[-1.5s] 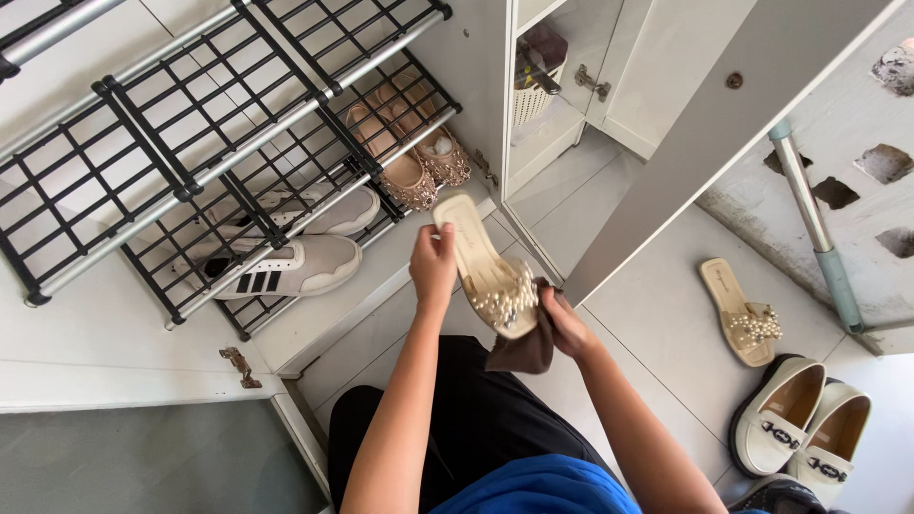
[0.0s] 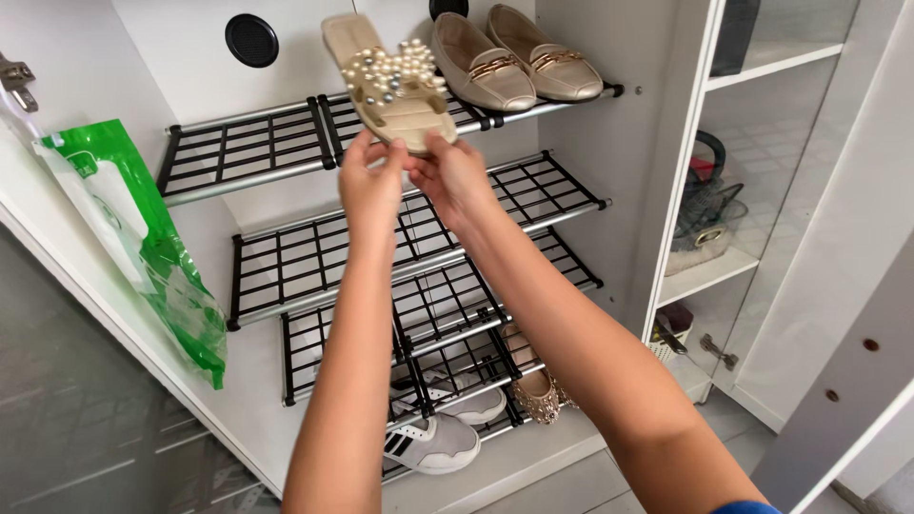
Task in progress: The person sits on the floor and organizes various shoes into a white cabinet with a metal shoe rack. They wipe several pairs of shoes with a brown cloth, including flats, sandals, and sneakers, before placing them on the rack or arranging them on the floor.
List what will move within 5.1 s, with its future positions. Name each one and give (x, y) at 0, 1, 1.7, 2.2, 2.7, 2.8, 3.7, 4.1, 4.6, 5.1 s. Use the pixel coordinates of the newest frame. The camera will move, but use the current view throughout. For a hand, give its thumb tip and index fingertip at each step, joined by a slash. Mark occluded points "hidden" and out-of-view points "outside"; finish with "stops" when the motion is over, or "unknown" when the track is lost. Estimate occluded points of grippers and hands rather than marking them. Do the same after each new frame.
beige pearl sandal: outside outside outside outside outside outside (579, 494) (572, 452) (593, 413) (608, 438)
brown cloth: hidden outside outside outside outside outside (575, 438) (627, 473) (577, 453) (633, 466)
left hand: (401, 144)/(379, 129) (576, 430)/(565, 429) outside outside outside outside (551, 513)/outside (528, 453)/(566, 475) (555, 427)/(573, 438) (573, 449)/(599, 460)
right hand: (434, 132)/(424, 136) (602, 493)/(597, 487) outside outside outside outside (577, 445)/(577, 428) (629, 469)/(638, 469) (576, 475)/(575, 470) (656, 454)/(629, 439)

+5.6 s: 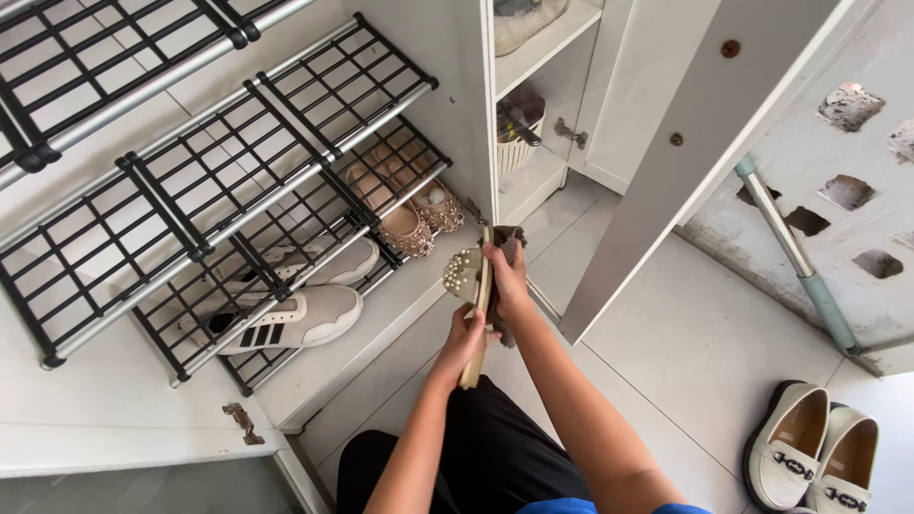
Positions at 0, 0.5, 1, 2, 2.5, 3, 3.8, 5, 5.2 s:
beige pearl sandal: (476, 303) (452, 255) (479, 274) outside outside outside hidden hidden hidden
brown cloth: (507, 278) (477, 314) (532, 357) stops
white loafer with black buckle: (787, 445) (787, 445) (787, 445) (787, 445) (787, 445) (787, 445) (787, 445) (715, 340) (719, 327)
left hand: (477, 305)/(478, 306) (444, 273)/(466, 271) (455, 313)/(435, 259) outside outside outside (573, 364)/(569, 340) (666, 367)/(646, 348) (683, 366)/(666, 337)
right hand: (488, 247)/(493, 239) (476, 345)/(477, 326) (546, 251)/(505, 260) (335, 64)/(318, 83) outside outside (651, 408)/(651, 405) (720, 365)/(731, 355) (731, 343)/(734, 328)

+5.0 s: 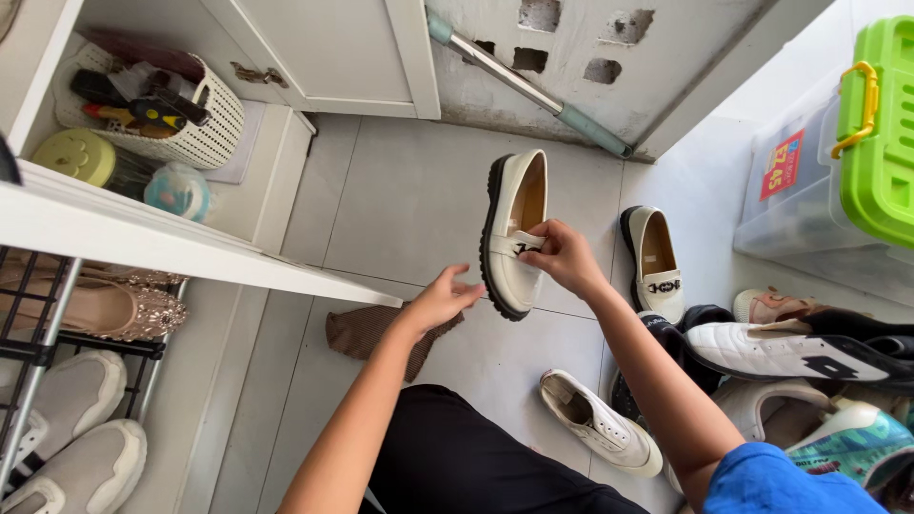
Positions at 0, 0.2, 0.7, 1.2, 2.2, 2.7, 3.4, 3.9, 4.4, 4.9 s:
white loafer with black buckle: (516, 233) (508, 225) (519, 236) (541, 248) (570, 244) stops
white loafer with black buckle: (654, 264) (654, 264) (654, 264) (654, 264) (654, 264) (660, 238) (621, 219) stops
white laceless canvas sneaker: (600, 423) (600, 423) (600, 423) (600, 423) (600, 423) (600, 423) (602, 406) (552, 336) stops
teal soccer shoe: (850, 448) (850, 448) (850, 448) (850, 448) (850, 448) (850, 448) (850, 448) (850, 448) (840, 442) (661, 319)
left hand: (482, 291)/(465, 270) (492, 286)/(473, 254) (466, 269)/(490, 271) (498, 295)/(495, 254) (475, 322)/(466, 306) (478, 325)/(470, 311) (487, 286)/(482, 286) (606, 316)/(595, 295) (626, 358)/(619, 321) (636, 321)/(628, 291)
right hand: (527, 260)/(533, 242) (515, 249)/(514, 228) (629, 196)/(635, 182) (610, 246)/(601, 229) (584, 253)/(589, 241) (649, 267)/(652, 257) (594, 408)/(607, 386) (636, 347)/(662, 338) (818, 413)/(851, 414) outside

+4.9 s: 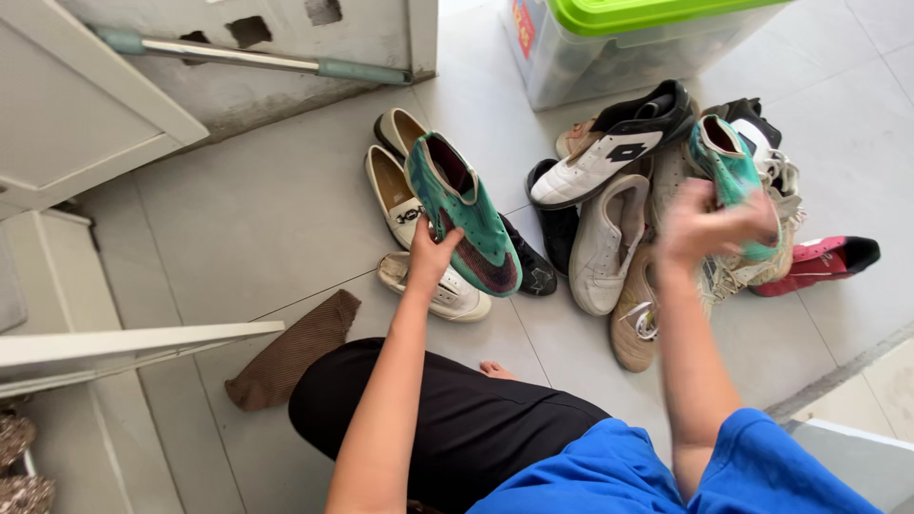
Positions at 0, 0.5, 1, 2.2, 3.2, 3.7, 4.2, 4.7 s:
brown cloth: (290, 353) (290, 353) (290, 353) (265, 419) (242, 461) stops
teal soccer shoe: (464, 214) (376, 212) (247, 462) (120, 487) (116, 499) (232, 480) (201, 467) outside
teal soccer shoe: (733, 178) (665, 106) (322, 297) (297, 495) (273, 507) (246, 455) (171, 477) outside
left hand: (462, 230)/(444, 211) (373, 225)/(362, 195) (231, 456)/(246, 405) outside/(106, 499) outside/(124, 473) (210, 461)/(235, 440) (163, 469)/(195, 442) outside/(130, 496)
right hand: (700, 183)/(737, 181) (692, 179)/(695, 173) (378, 323)/(393, 297) (279, 396)/(272, 401) (350, 464)/(311, 436) (261, 412)/(267, 401) (236, 456)/(209, 456) (185, 416)/(181, 436)

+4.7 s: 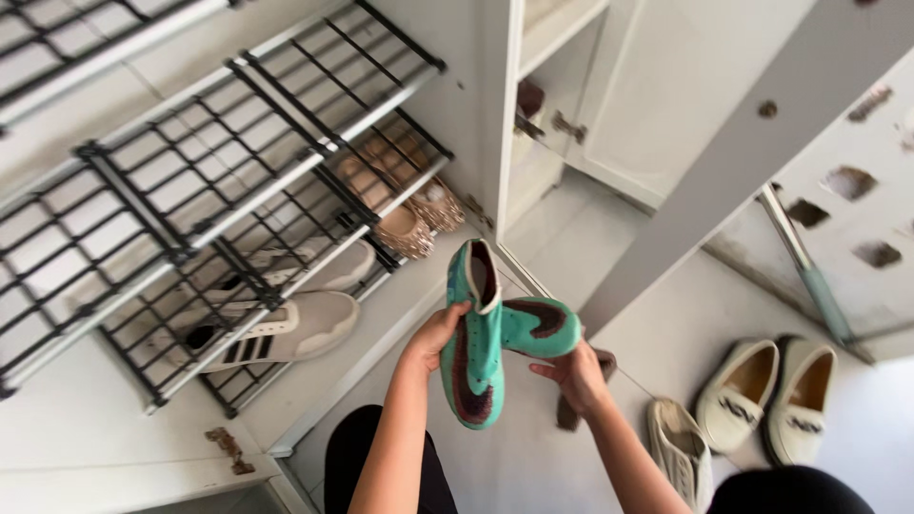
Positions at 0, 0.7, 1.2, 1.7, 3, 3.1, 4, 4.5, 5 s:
teal soccer shoe: (473, 334) outside outside (343, 26) outside outside hidden hidden hidden
teal soccer shoe: (531, 326) outside outside outside outside outside hidden hidden hidden
white and black Lotto shoe without laces: outside outside outside outside outside outside outside outside (824, 406)
left hand: (470, 302)/(484, 312) outside outside (378, 78)/(269, 6) outside outside (868, 446)/(877, 433) (778, 444)/(765, 426) (770, 410)/(727, 393)
right hand: (578, 328)/(542, 327) outside outside (469, 78)/(469, 46) outside outside (901, 499)/outside outside (886, 444)/(899, 435)

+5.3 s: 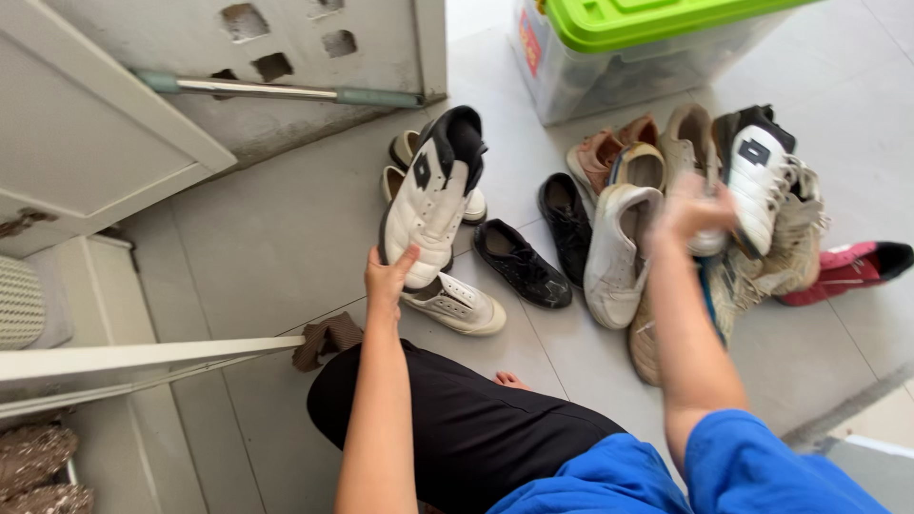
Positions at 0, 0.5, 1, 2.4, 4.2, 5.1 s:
white and black Lotto shoe without laces: (431, 197) (409, 179) (283, 181) (297, 268) stops
white and black Lotto shoe with laces: (756, 178) (774, 192) (466, 99) (337, 224) stops
pair of pink sneakers: (608, 151) (608, 151) (608, 151) (600, 173) (332, 388) outside
left hand: (416, 245)/(388, 240) (401, 249)/(382, 239) (301, 246)/(263, 263) (386, 275)/(384, 266) (354, 350)/(295, 342) outside
right hand: (692, 169)/(722, 176) (776, 215)/(773, 235) (536, 149)/(531, 148) (597, 172)/(616, 146) (540, 155)/(545, 134) (232, 466)/(229, 439)

